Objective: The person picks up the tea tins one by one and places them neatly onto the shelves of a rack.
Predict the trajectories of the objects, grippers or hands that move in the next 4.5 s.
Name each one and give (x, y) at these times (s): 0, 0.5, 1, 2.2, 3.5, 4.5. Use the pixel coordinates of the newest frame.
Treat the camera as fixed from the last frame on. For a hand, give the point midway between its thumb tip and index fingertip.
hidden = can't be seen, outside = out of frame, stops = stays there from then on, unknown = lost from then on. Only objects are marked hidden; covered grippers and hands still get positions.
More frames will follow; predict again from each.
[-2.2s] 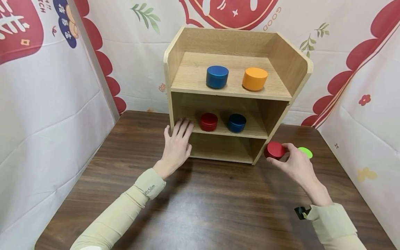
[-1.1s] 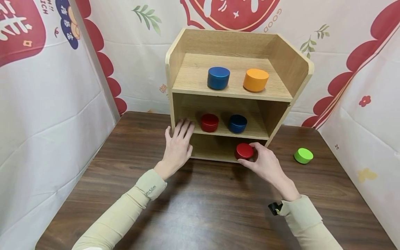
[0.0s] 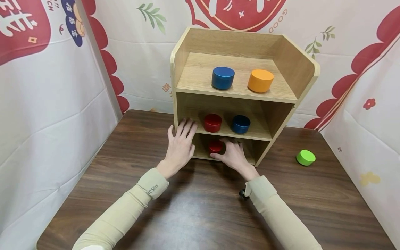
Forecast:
right hand: (222, 147) (216, 148) (214, 149) (274, 162) (316, 157) (309, 157)

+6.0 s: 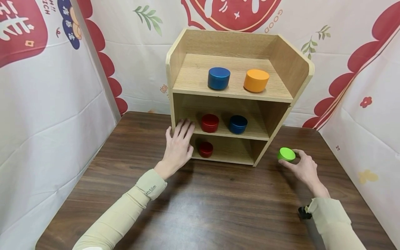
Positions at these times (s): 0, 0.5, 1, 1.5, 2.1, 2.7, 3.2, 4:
green round tea tin: (286, 155) (280, 156) (272, 160) (261, 162) (247, 160) (236, 151) (232, 149) (231, 150)
right hand: (293, 156) (287, 157) (278, 161) (267, 164) (253, 161) (243, 152) (239, 150) (238, 151)

